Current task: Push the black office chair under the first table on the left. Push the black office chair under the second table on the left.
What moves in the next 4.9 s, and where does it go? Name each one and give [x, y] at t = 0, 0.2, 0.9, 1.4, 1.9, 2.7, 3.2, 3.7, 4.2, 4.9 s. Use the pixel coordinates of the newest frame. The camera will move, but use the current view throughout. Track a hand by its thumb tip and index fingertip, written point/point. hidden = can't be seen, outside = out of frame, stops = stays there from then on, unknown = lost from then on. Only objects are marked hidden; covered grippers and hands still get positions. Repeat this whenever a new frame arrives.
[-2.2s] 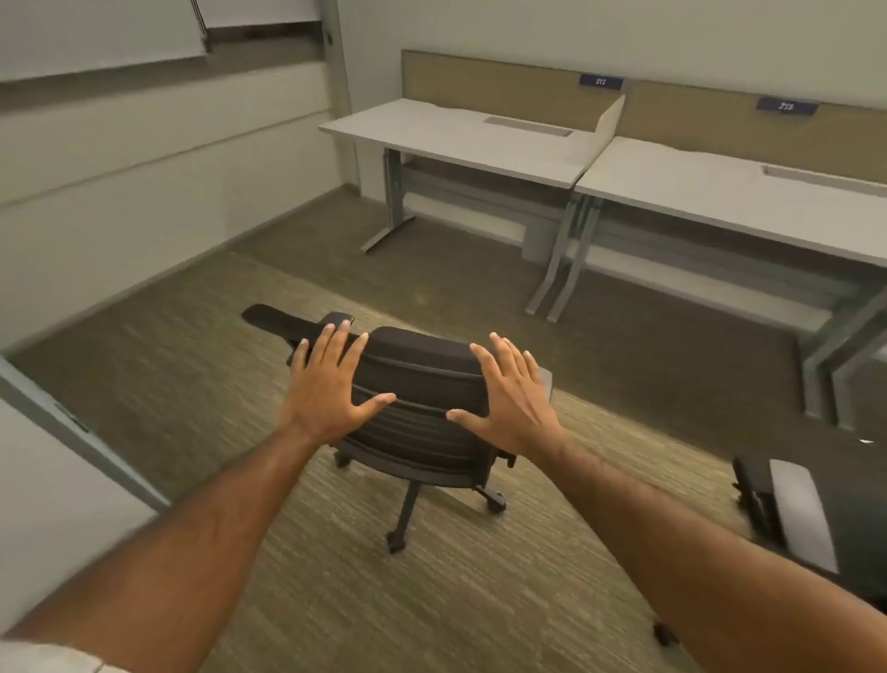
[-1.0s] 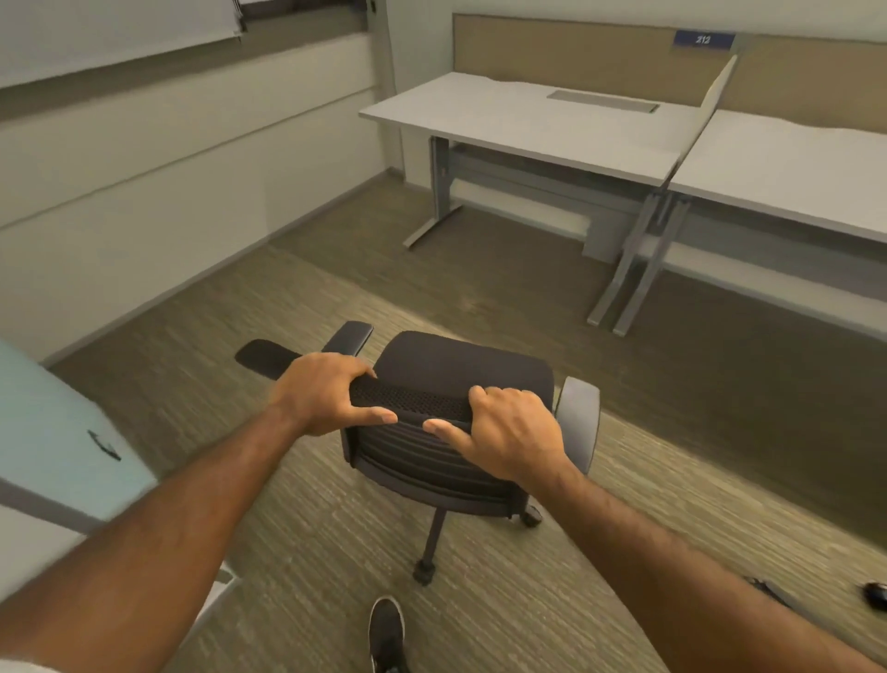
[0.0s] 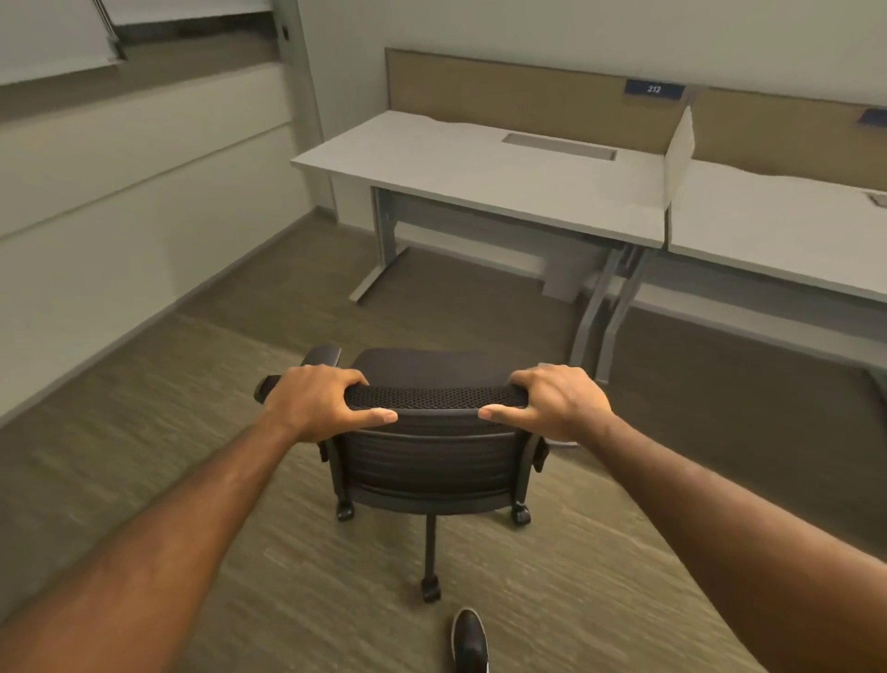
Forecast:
black office chair: [432, 437] [420, 390] [387, 306] [373, 276] [376, 275] [380, 281] [419, 282] stops
left hand: [394, 413]/[369, 388] [382, 348]/[360, 337] [329, 209]/[327, 222] [303, 172]/[300, 188] [306, 165]/[304, 175] [343, 151]/[349, 146] [404, 228]/[435, 214] [452, 379]/[498, 363] [550, 583]/[618, 576] outside
right hand: [479, 408]/[521, 403] [453, 344]/[492, 347] [383, 225]/[416, 239] [339, 181]/[373, 200] [335, 165]/[370, 183] [376, 183]/[413, 172] [415, 268]/[468, 255] [456, 441]/[529, 457] [537, 671]/outside outside

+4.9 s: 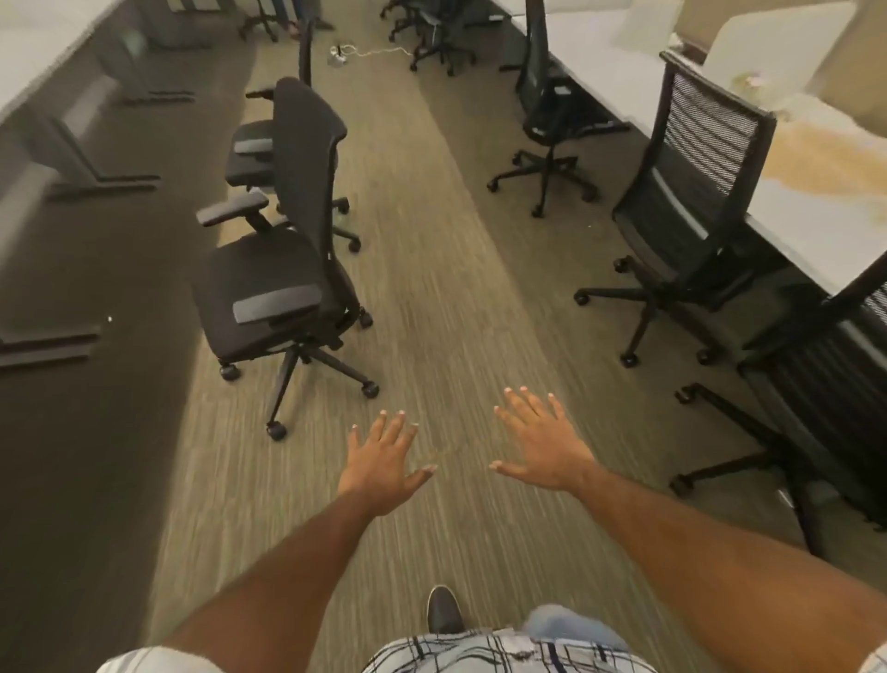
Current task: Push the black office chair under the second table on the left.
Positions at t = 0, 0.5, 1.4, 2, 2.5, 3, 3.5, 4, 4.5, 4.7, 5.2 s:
black office chair: [284, 278] [284, 278] [284, 278] [297, 261] [294, 259] [297, 247] [294, 232] [273, 236] [220, 251] [194, 263] [111, 298]
left hand: [430, 457]/[412, 415] [423, 315]/[400, 300] [342, 122]/[311, 128] [332, 95]/[315, 124] [337, 102]/[319, 137] [334, 96]/[312, 137] [316, 85]/[304, 134] [284, 103]/[270, 150] [225, 127]/[212, 178] [189, 146]/[176, 195] [71, 190]/[66, 245]
right hand: [488, 457]/[497, 398] [472, 305]/[471, 271] [360, 114]/[347, 94] [321, 87]/[301, 80] [308, 92]/[293, 99] [300, 81]/[290, 106] [280, 84]/[277, 96] [255, 92]/[254, 113] [197, 111]/[198, 140] [158, 133]/[165, 154] [50, 173]/[69, 191]

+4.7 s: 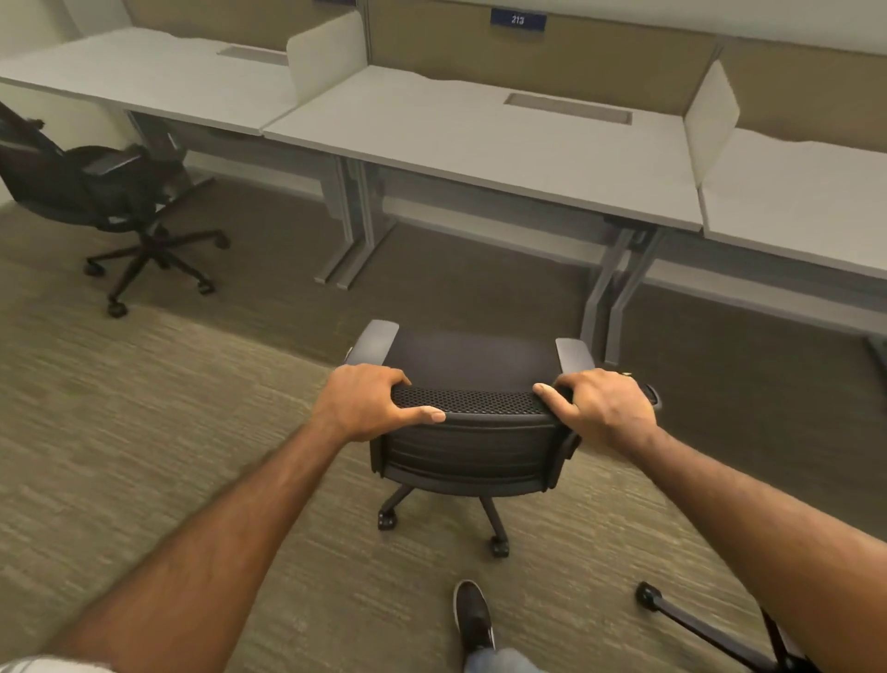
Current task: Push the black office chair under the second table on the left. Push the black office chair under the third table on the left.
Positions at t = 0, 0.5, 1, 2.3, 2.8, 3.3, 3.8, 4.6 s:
black office chair: [471, 423] [441, 319] [376, 245] [336, 182] [325, 180] [402, 282] stops
left hand: [445, 414]/[409, 389] [411, 282]/[381, 287] [340, 203]/[332, 214] [307, 134]/[308, 150] [301, 131]/[301, 145] [340, 148]/[367, 142] [386, 286]/[438, 268] [481, 623]/[574, 622]
right hand: [534, 383]/[556, 399] [476, 271]/[501, 296] [401, 209]/[423, 235] [334, 137]/[355, 158] [335, 139]/[355, 159] [360, 165]/[389, 157] [425, 302]/[469, 298] outside

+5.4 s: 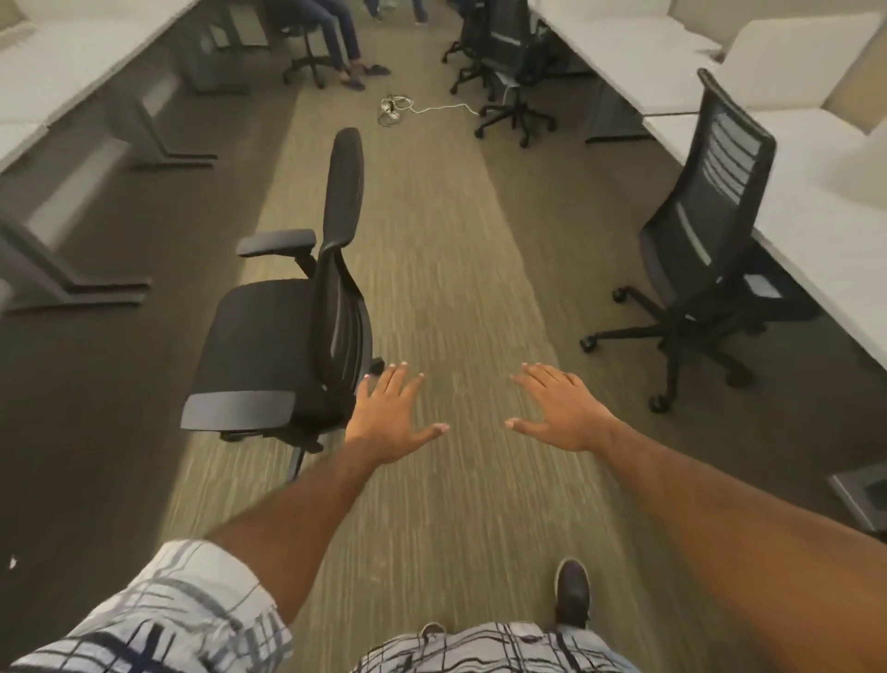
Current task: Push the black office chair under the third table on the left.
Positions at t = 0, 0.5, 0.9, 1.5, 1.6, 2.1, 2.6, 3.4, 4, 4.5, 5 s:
black office chair: [298, 340] [298, 340] [298, 340] [315, 321] [316, 317] [305, 308] [250, 306] [105, 315] outside outside outside
left hand: [447, 422]/[416, 371] [482, 301]/[428, 283] [413, 195]/[358, 182] [357, 179]/[307, 216] [361, 185]/[325, 230] [339, 173]/[308, 221] [259, 181]/[228, 228] [31, 199]/[23, 251] outside outside outside
right hand: [508, 419]/[515, 372] [519, 305]/[505, 274] [443, 225]/[426, 203] [348, 149]/[331, 159] [353, 148]/[352, 165] [335, 146]/[321, 158] [259, 156]/[244, 172] [72, 176]/[74, 198] outside outside outside

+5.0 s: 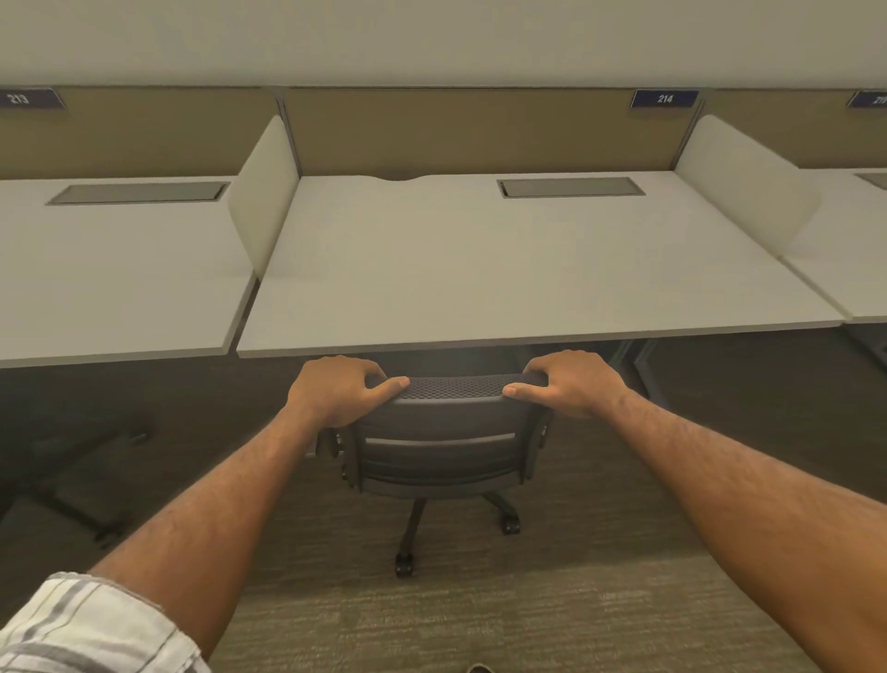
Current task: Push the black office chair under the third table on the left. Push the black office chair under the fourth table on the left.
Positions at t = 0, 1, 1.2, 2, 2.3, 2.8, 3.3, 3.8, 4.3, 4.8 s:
black office chair: [437, 433] [443, 465] [443, 465] [443, 465] hidden hidden hidden hidden hidden hidden
left hand: [408, 379]/[387, 383] [117, 542]/[49, 558] outside unknown
right hand: [505, 386]/[524, 381] [253, 423]/[254, 370] [85, 538]/[71, 463] outside outside outside outside outside outside outside

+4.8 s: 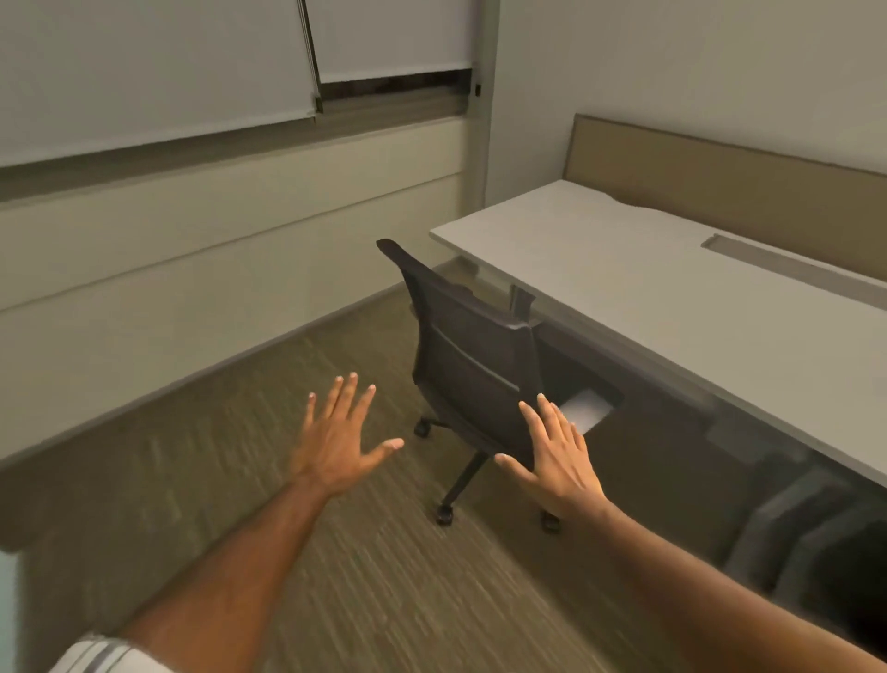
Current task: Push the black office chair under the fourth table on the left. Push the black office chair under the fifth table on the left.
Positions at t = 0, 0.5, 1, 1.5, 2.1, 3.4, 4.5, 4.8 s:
black office chair: [482, 377] [482, 377] [481, 390] [479, 377] [487, 362] [565, 348] [539, 319] [539, 319]
left hand: [398, 436]/[368, 380] [414, 304]/[402, 268] [409, 273]/[420, 264] [414, 263]/[435, 266] [435, 253]/[457, 259] [551, 267]/[560, 271] [530, 345]/[558, 325] [549, 418]/[594, 395]
right hand: [497, 452]/[524, 400] [459, 291]/[491, 271] [438, 288]/[479, 314] [448, 288]/[489, 318] [466, 280]/[503, 308] [607, 282]/[637, 310] [564, 378]/[619, 380] [584, 478]/[653, 491]

